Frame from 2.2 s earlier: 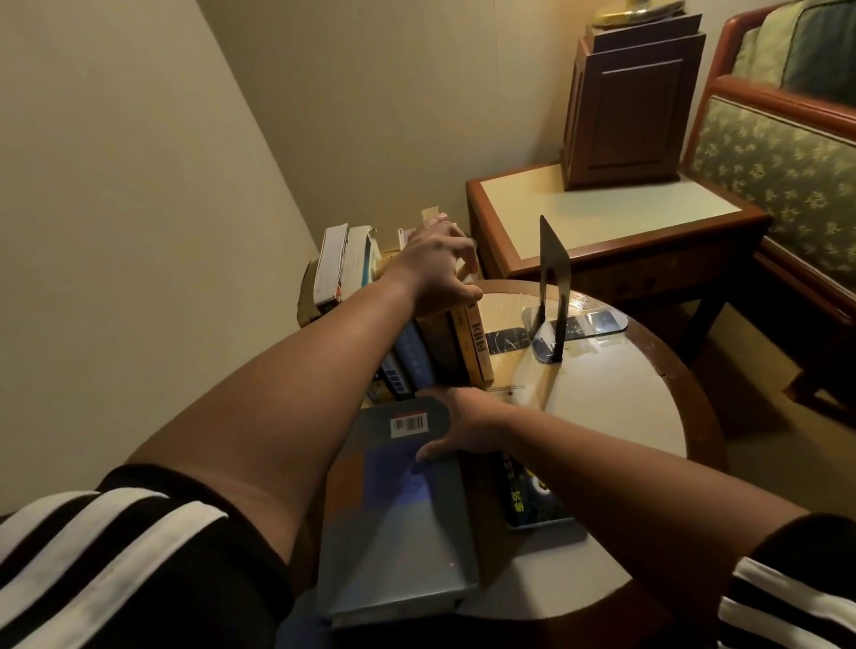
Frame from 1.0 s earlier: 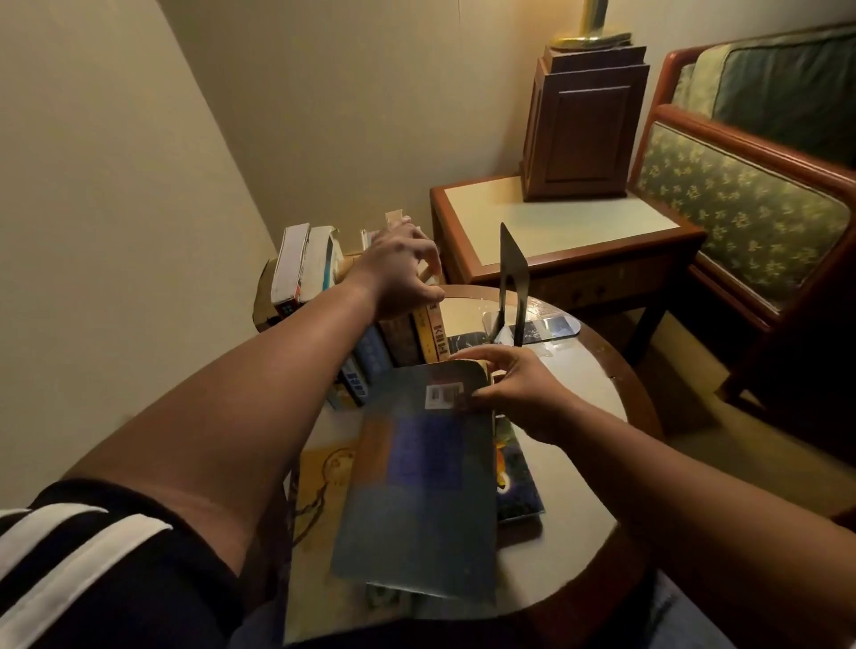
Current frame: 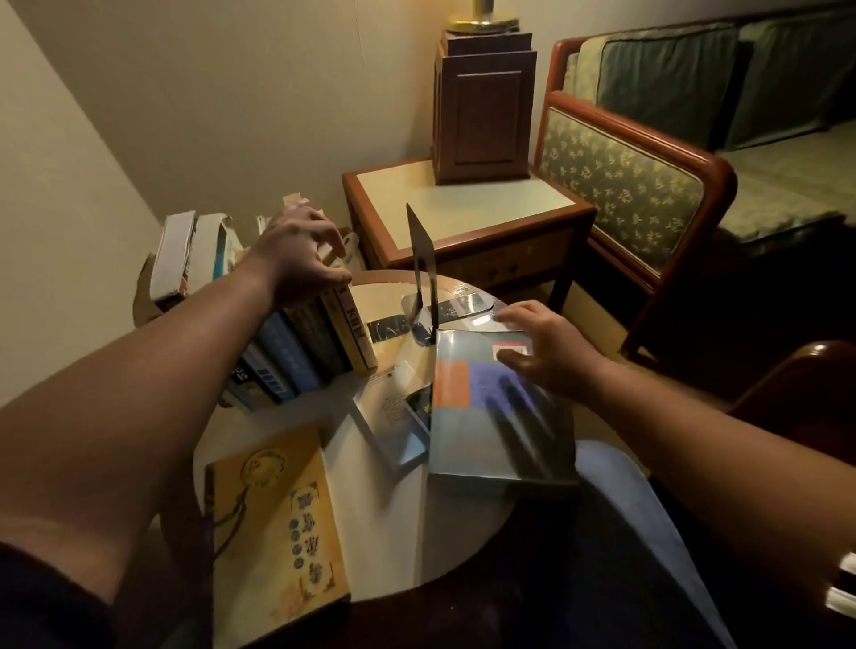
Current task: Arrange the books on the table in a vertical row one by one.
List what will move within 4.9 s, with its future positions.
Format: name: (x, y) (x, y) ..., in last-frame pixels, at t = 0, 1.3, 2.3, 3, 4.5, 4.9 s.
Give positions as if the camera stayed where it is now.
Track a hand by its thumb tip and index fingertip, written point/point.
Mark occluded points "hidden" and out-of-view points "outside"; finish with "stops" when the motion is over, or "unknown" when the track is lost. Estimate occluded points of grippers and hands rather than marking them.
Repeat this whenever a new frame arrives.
thick gray book with orange and purple patches: (500, 408) (498, 340) (475, 304) (482, 309) (382, 150) (378, 267)
left hand: (351, 274)/(342, 258) (350, 272)/(339, 252) (348, 273)/(339, 256) (349, 273)/(339, 255) (346, 265)/(339, 233) (346, 267)/(339, 236)
right hand: (498, 359)/(490, 318) (503, 372)/(479, 322) (425, 255)/(433, 235) (465, 244)/(485, 199) (399, 69)/(391, 33) (366, 216)/(355, 196)

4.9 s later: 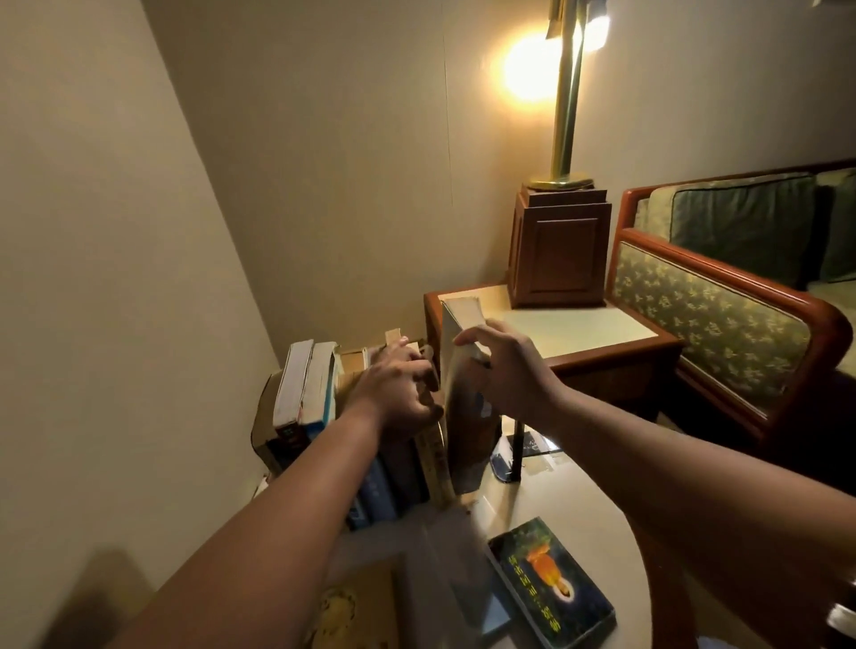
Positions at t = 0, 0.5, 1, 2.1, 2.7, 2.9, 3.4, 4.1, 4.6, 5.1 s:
thick gray book with orange and purple patches: (468, 401) (461, 420) (456, 414) (451, 426) stops
small dark book with an orange figure: (550, 582) (550, 582) (550, 582) (550, 582) (543, 559) (546, 541) (585, 525) (595, 509) (602, 523) (594, 519)
left hand: (440, 402)/(435, 371) (441, 402)/(433, 359) (443, 409)/(440, 352) (470, 403)/(454, 352) (464, 402)/(453, 351) stops
right hand: (465, 359)/(456, 340) (436, 349)/(434, 331) (482, 387)/(447, 392) (495, 438)/(479, 444) (551, 613)/(544, 533) (559, 582)/(568, 524) (606, 527)/(617, 489) (599, 484)/(570, 454) (603, 478)/(586, 476) (589, 489)/(586, 456)

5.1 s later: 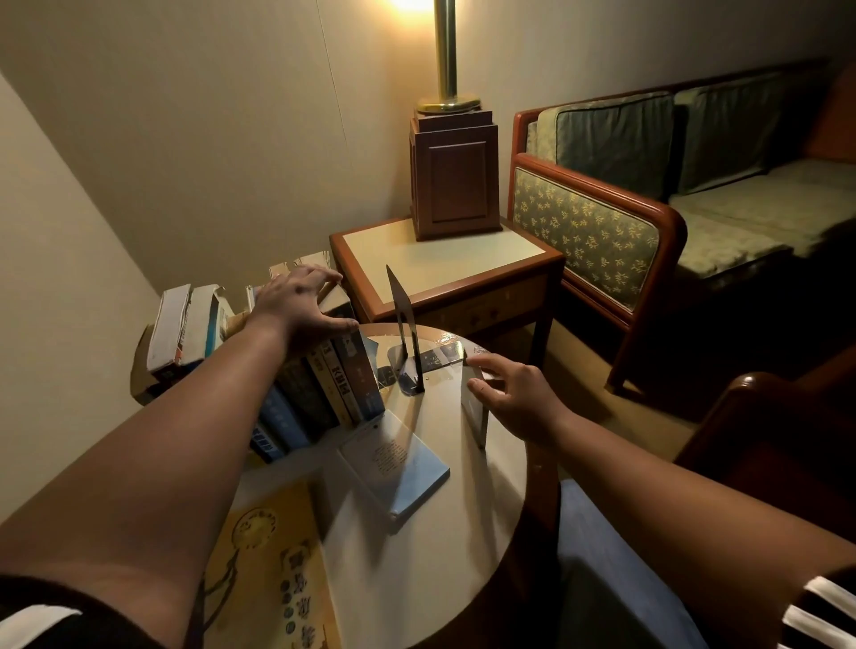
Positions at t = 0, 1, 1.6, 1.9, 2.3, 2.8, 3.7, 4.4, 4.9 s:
small dark book with an orange figure: (475, 404) (381, 363) (372, 363) stops
thin light blue book: (393, 466) (393, 466) (393, 466) (393, 466) (393, 466) (393, 466) (427, 454) (473, 411) (476, 420)
right hand: (470, 380)/(469, 356) (375, 355)/(377, 359) (388, 340)/(363, 341) (373, 337)/(350, 341) (352, 340)/(354, 350) (392, 342)/(375, 350) (435, 476)/(427, 431) (468, 415)/(477, 367) (464, 424)/(479, 373)

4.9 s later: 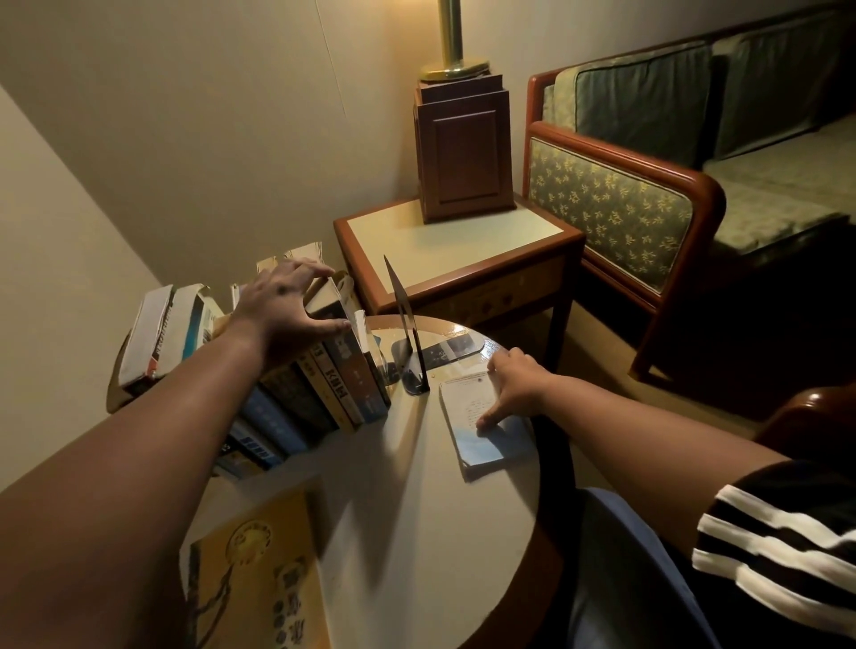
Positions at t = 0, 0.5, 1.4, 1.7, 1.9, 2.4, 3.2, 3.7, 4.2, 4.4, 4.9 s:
thin light blue book: (486, 422) (489, 414) (450, 424) (427, 392) (410, 394) (388, 364) (382, 370) stops
yellow book with dark spine: (257, 585) (257, 585) (257, 585) (257, 585) (257, 585) (257, 585) (257, 585) (257, 585) (257, 585) (257, 585) (267, 618)
right hand: (471, 428)/(488, 370) (492, 384)/(499, 350) (480, 409)/(458, 382) (438, 381)/(424, 346) (409, 370)/(401, 354) (377, 345)/(381, 342) (371, 334)/(366, 343) (371, 338)/(363, 357) (401, 374)/(395, 375) (379, 404)/(373, 394) (281, 588)/(276, 518)

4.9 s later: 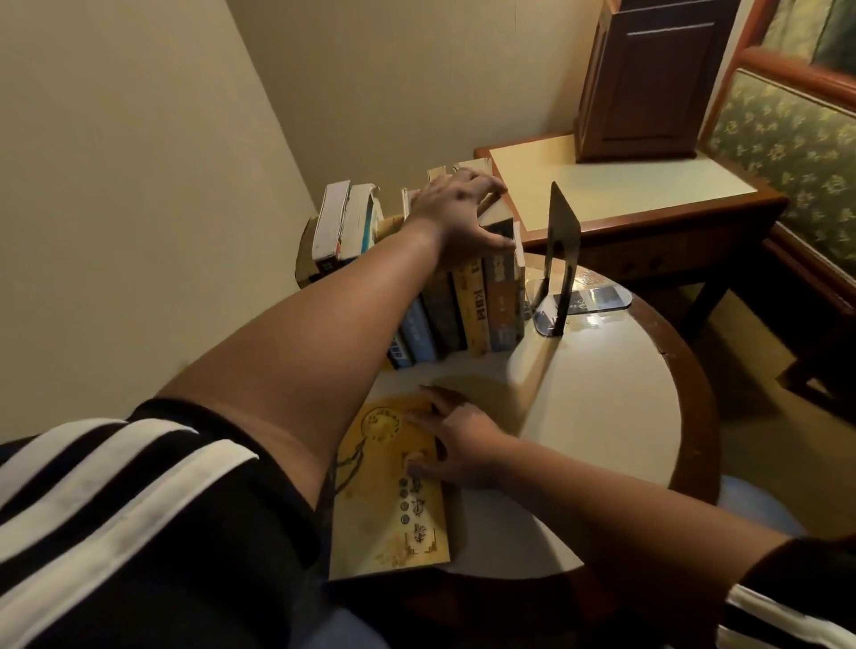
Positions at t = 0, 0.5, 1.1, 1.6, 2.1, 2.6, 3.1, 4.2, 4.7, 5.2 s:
yellow book with dark spine: (388, 488) (536, 456) (642, 421) (643, 429) (699, 397) (653, 306) (663, 323) (592, 197) (539, 236) (524, 253)
right hand: (407, 468)/(404, 411) (560, 440)/(542, 382) (605, 394)/(593, 352) (569, 402)/(574, 354) (620, 323)/(627, 293) (675, 247)/(700, 226) (682, 307)/(663, 274) (595, 165)/(594, 109) (539, 217)/(525, 180) (525, 209)/(532, 186)

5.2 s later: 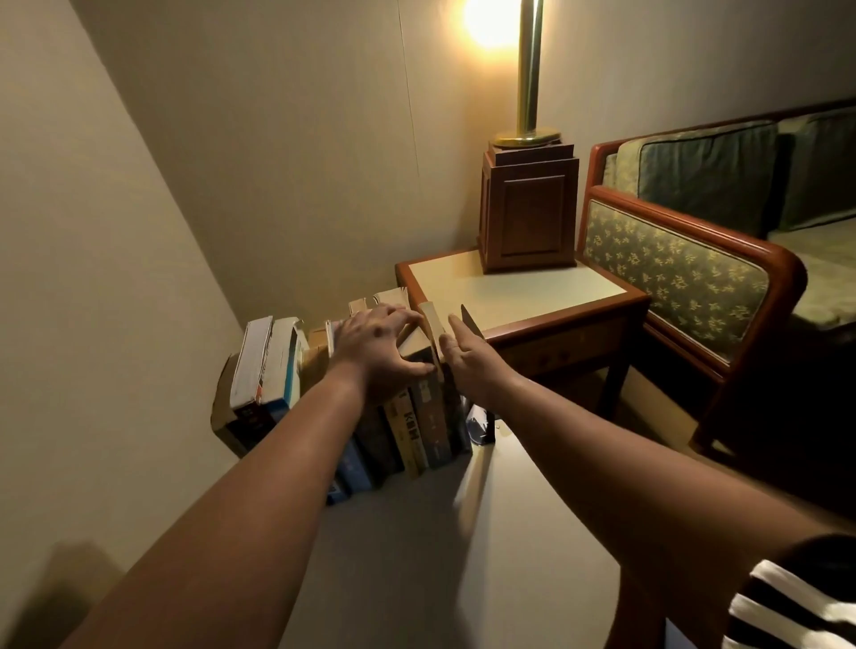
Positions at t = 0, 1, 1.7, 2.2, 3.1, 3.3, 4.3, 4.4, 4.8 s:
left hand: (436, 361)/(420, 314) (435, 364)/(422, 315) (422, 426)/(434, 372) (384, 471)/(411, 428) (387, 463)/(414, 420) (341, 486)/(379, 435) (335, 480)/(380, 441) (346, 487)/(389, 451) (354, 466)/(388, 424)
right hand: (441, 336)/(444, 313) (463, 389)/(441, 393) (478, 417)/(470, 397) (448, 418)/(467, 385) (436, 407)/(441, 380) (432, 425)/(442, 380) (424, 430)/(441, 379) (424, 429)/(441, 375) (422, 424)/(441, 374)

